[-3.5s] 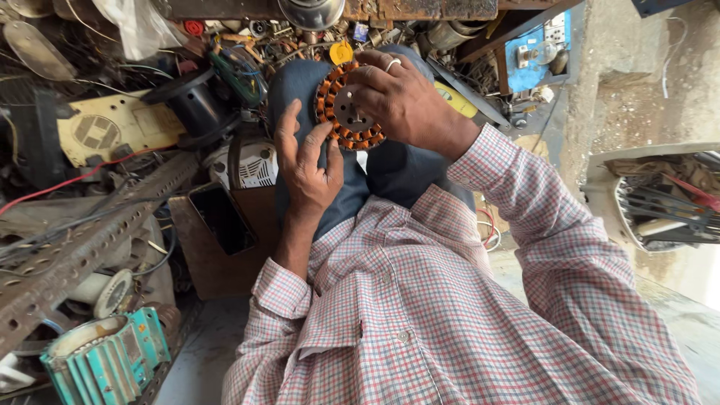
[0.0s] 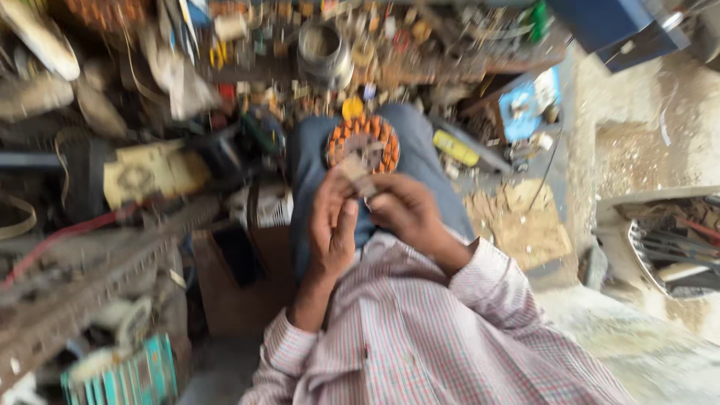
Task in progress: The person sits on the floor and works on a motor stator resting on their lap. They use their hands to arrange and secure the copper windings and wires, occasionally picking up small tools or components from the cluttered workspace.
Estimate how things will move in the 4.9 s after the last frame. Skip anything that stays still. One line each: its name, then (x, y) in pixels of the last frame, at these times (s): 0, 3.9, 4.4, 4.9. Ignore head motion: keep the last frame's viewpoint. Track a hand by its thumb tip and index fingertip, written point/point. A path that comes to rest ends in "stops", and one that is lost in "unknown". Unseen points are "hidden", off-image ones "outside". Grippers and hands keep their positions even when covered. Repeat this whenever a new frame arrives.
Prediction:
metal-handled hand tool: (360, 180) (250, 153) hidden hidden
left hand: (347, 203)/(338, 176) (256, 161)/(263, 150) unknown

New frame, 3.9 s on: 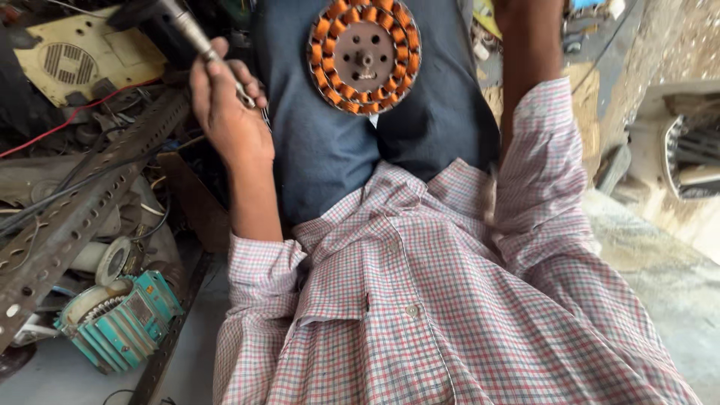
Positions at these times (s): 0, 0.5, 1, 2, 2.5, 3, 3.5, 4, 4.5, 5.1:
round motor stator with copper windings and shaft: (363, 55) (363, 55) (357, 55) (447, 54) (461, 74) (427, 76) (411, 89) (409, 89) (405, 70) (406, 75)

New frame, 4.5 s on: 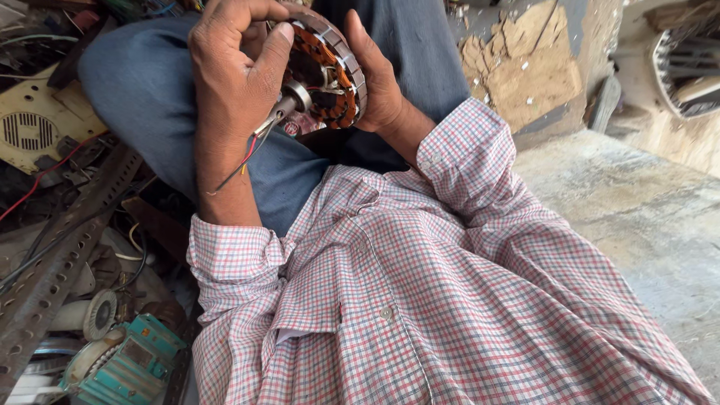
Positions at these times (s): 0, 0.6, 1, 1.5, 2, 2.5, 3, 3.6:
round motor stator with copper windings and shaft: (313, 70) (315, 75) (329, 107) (334, 162) (335, 160) (337, 160) (331, 145) (332, 83)
left hand: (285, 21)/(281, 10) (284, 28)/(282, 25) (321, 115)/(322, 105) (337, 171)/(330, 169) (330, 163)/(343, 163) (348, 168)/(359, 160) (303, 142)/(316, 114) (352, 78)/outside
right hand: (364, 16)/(292, 27) (361, 33)/(297, 31) (338, 40)/(285, 90) (313, 126)/(275, 176) (310, 127)/(275, 167) (306, 124)/(303, 176) (324, 86)/(282, 127) (366, 6)/(305, 31)

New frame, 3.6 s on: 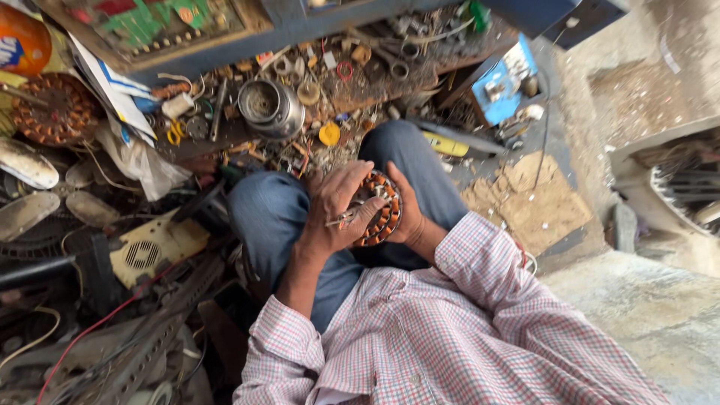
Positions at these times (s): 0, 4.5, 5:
left hand: (382, 202)/(365, 160) (362, 168)/(336, 145) (361, 166)/(341, 144)

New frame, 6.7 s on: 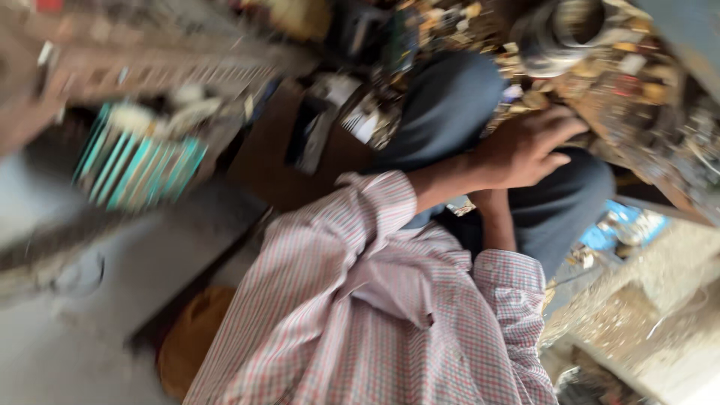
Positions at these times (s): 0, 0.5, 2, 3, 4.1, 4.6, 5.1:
left hand: (566, 163)/(583, 126) (577, 156)/(596, 118) (391, 158)/(398, 153) (257, 103)/(237, 107) (337, 135)/(296, 87) (330, 142)/(289, 95) (332, 133)/(294, 93)
right hand: (464, 146)/(472, 121) (448, 174)/(449, 150) (443, 178)/(445, 147) (440, 182)/(447, 151) (441, 179)/(447, 150) (436, 191)/(449, 163) (432, 187)/(442, 165)

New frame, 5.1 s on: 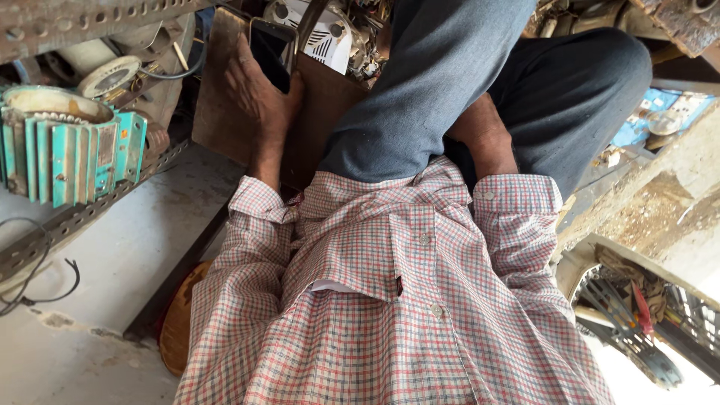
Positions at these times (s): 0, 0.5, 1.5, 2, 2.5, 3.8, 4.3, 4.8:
left hand: (298, 66)/(236, 24) (303, 68)/(233, 25) outside unknown
right hand: (426, 110)/(434, 80) (421, 110)/(429, 80) (494, 37)/(514, 28) unknown

